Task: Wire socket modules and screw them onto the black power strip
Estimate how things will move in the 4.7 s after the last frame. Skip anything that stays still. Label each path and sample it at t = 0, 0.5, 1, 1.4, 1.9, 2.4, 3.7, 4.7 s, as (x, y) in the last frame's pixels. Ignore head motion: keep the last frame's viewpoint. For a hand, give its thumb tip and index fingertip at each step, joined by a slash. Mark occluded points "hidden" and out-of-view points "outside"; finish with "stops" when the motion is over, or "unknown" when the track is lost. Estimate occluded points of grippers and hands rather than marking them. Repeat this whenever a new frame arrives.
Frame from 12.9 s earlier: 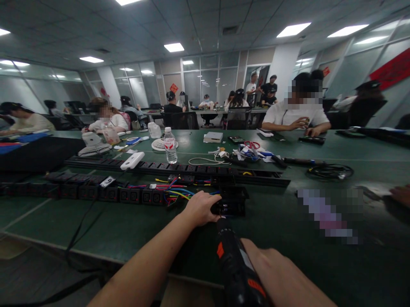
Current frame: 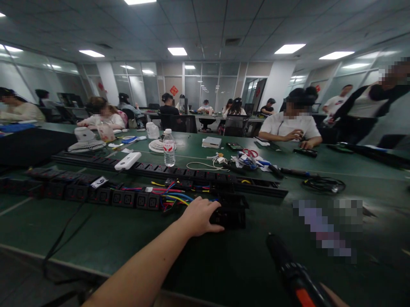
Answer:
blue and yellow wires with ring terminals: (180, 199) (178, 197) (177, 197) (177, 197) (177, 197) (204, 206) (204, 204) (205, 210)
left hand: (223, 230)/(219, 208) (208, 219)/(214, 203) (208, 216)/(207, 214) (210, 215)/(207, 211) (210, 212)/(206, 210) (210, 211)/(206, 209) (209, 209)/(208, 208) (209, 215)/(208, 211)

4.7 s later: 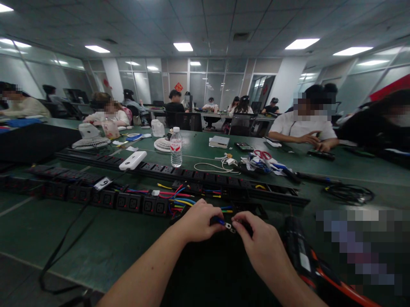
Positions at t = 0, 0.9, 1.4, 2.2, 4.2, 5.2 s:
blue and yellow wires with ring terminals: (219, 221) (215, 224) (209, 219) (211, 221) (220, 224) (222, 220)
left hand: (224, 227)/(222, 222) (211, 206)/(210, 203) (199, 227)/(203, 219) (204, 226)/(211, 223) (224, 229)/(222, 229) (225, 220)/(223, 221)
right hand: (237, 221)/(234, 223) (235, 259)/(224, 249) (236, 259)/(226, 249) outside/(334, 262) unknown

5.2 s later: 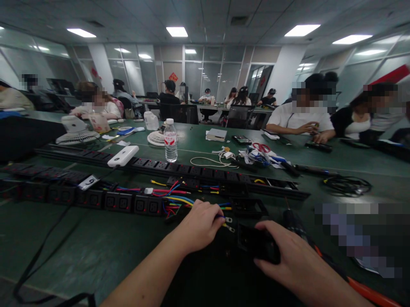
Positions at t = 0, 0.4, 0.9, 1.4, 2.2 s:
black socket module: (256, 241) (253, 239) (247, 243) (233, 243) (234, 241)
left hand: (224, 219)/(222, 220) (222, 219)/(221, 220) (221, 224)/(221, 226) (216, 226)/(224, 225) (212, 227)/(223, 220)
right hand: (264, 256)/(255, 231) (257, 254)/(252, 231) (254, 258)/(247, 232) (248, 262)/(239, 237) (252, 258)/(239, 233)

